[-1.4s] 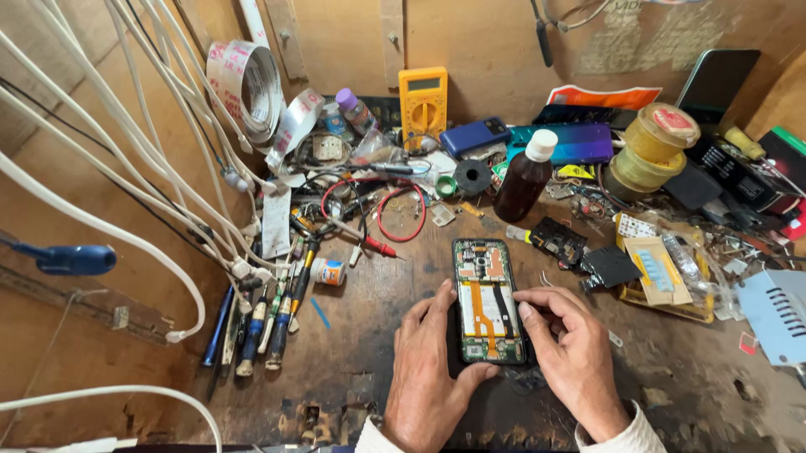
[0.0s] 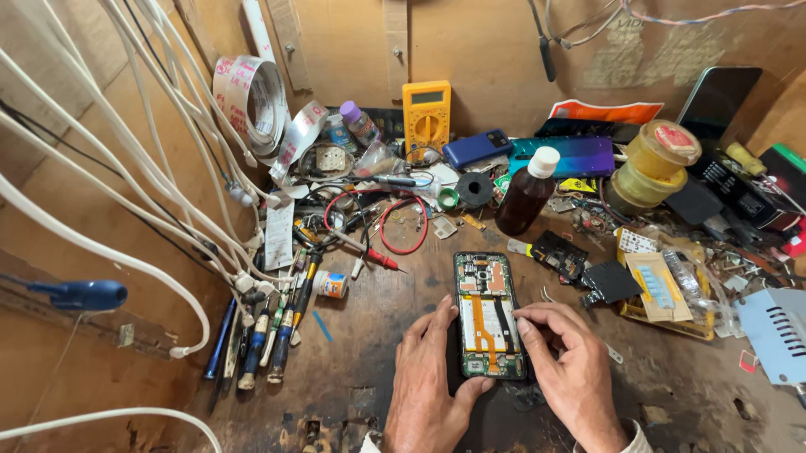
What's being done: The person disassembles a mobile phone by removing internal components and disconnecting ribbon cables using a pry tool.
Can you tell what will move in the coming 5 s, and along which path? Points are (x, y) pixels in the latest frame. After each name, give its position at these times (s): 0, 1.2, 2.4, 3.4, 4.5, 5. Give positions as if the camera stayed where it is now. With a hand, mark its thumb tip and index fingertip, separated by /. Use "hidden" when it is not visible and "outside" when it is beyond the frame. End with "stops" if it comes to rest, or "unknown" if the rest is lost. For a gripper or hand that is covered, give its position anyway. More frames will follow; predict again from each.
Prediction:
right hand: (523, 325)/(518, 317) (522, 325)/(519, 318) (524, 328)/(521, 321) (525, 327)/(522, 321) (543, 322)/(539, 301) (535, 341)/(523, 333)

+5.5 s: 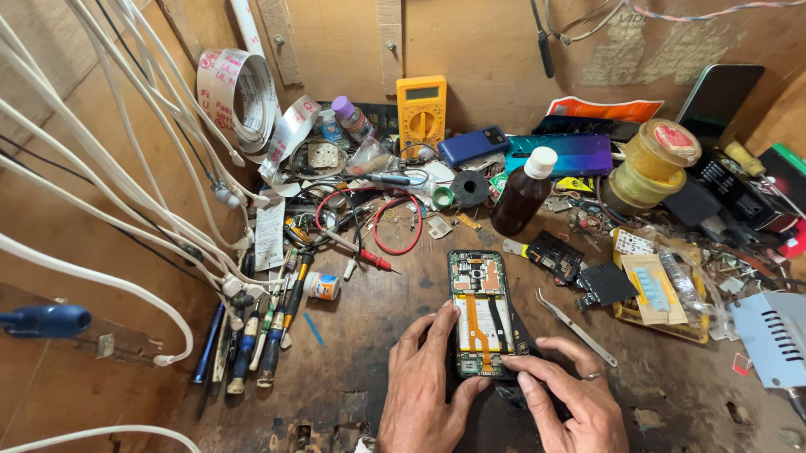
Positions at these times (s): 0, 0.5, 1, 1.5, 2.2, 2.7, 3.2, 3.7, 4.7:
right hand: (525, 377)/(517, 359) (534, 377)/(523, 355) (511, 401)/(500, 374) (528, 391)/(520, 357) (522, 384)/(536, 337) stops

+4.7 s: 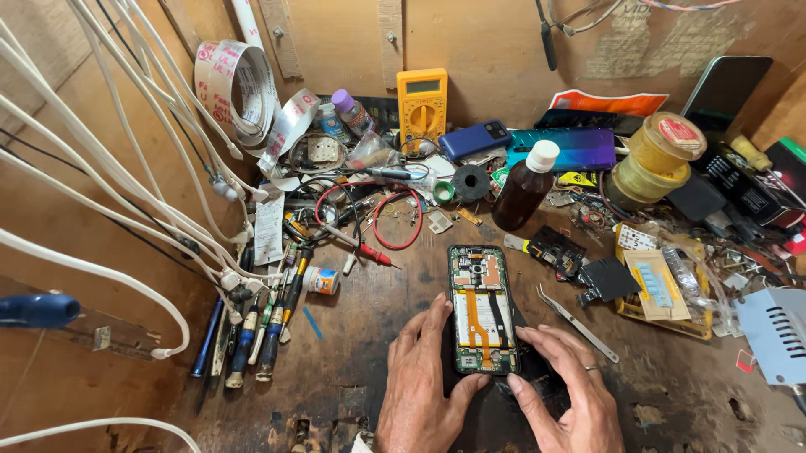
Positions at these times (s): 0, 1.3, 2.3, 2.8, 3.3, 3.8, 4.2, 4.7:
opened smartphone with exposed battery and orange ribbon cables: (482, 310) (489, 308) (486, 307) (476, 295) (462, 287) stops
left hand: (480, 383)/(434, 295) (455, 298)/(457, 297) (479, 308)/(466, 297) (459, 301)/(451, 282) (444, 291)/(448, 271) stops
right hand: (518, 376)/(530, 332) (523, 365)/(543, 314) (522, 367)/(538, 321) (531, 362)/(547, 318) (526, 361)/(544, 317) (523, 366)/(539, 321) stops

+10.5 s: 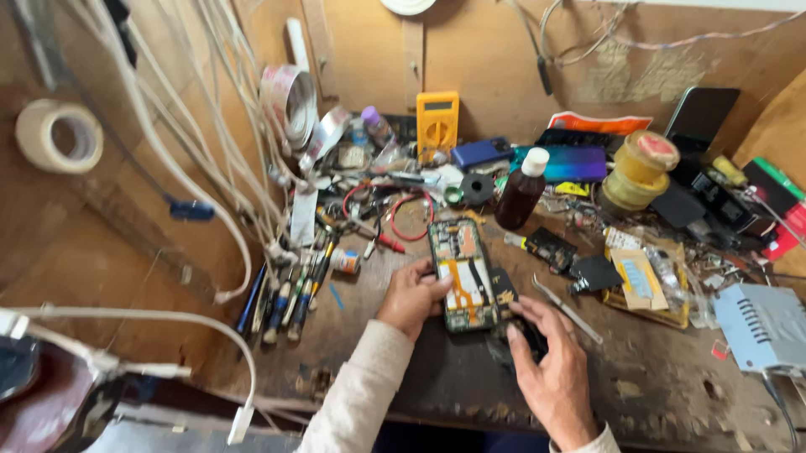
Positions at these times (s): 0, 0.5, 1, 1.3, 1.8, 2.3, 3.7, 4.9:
opened smartphone with exposed battery and orange ribbon cables: (461, 274) (462, 274) (464, 275) (464, 273) (465, 279) (470, 301) (471, 300) (469, 311)
black motherboard cover with attached flap: (555, 250) (555, 250) (555, 250) (555, 250) (555, 250) (555, 250) (578, 225) (496, 267)
left hand: (450, 279)/(452, 262) (449, 278)/(450, 261) (451, 277)/(453, 261) (451, 277)/(454, 260) (454, 279)/(458, 265) (460, 292)/(462, 276) (493, 335)/(439, 276) (468, 257)/(473, 249)
right hand: (513, 329)/(525, 301) (515, 329)/(527, 300) (514, 326)/(526, 299) (513, 325)/(526, 297) (515, 323)/(526, 294) (535, 312)/(538, 290) (580, 224)/(583, 215) (510, 252)/(498, 251)

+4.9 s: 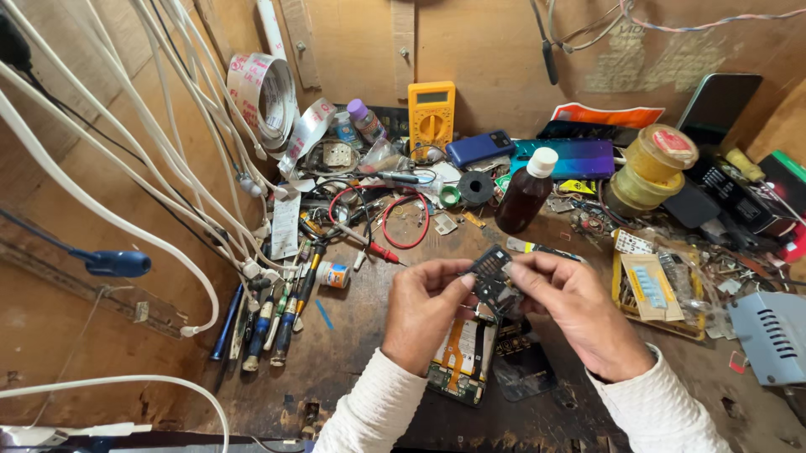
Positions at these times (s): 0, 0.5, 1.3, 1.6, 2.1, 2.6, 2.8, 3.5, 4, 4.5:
black motherboard cover with attached flap: (499, 282) (496, 268) (493, 303) (500, 298) (527, 288) (483, 296) (482, 296) (481, 296) (477, 293) (470, 291)
left hand: (469, 278)/(473, 267) (460, 269)/(462, 259) (459, 303)/(460, 289) (464, 300)/(468, 286) (454, 299)/(443, 270) (498, 374)/(419, 299) (498, 378)/(421, 300) (491, 378)/(424, 300) stops
right hand: (516, 273)/(501, 270) (544, 284)/(517, 283) (535, 327)/(523, 330) (546, 292)/(545, 274) (549, 279)/(540, 268) (503, 280)/(498, 272) (498, 280)/(494, 277) (497, 282)/(499, 275) (485, 283)/(491, 263) (461, 300)/(459, 267)

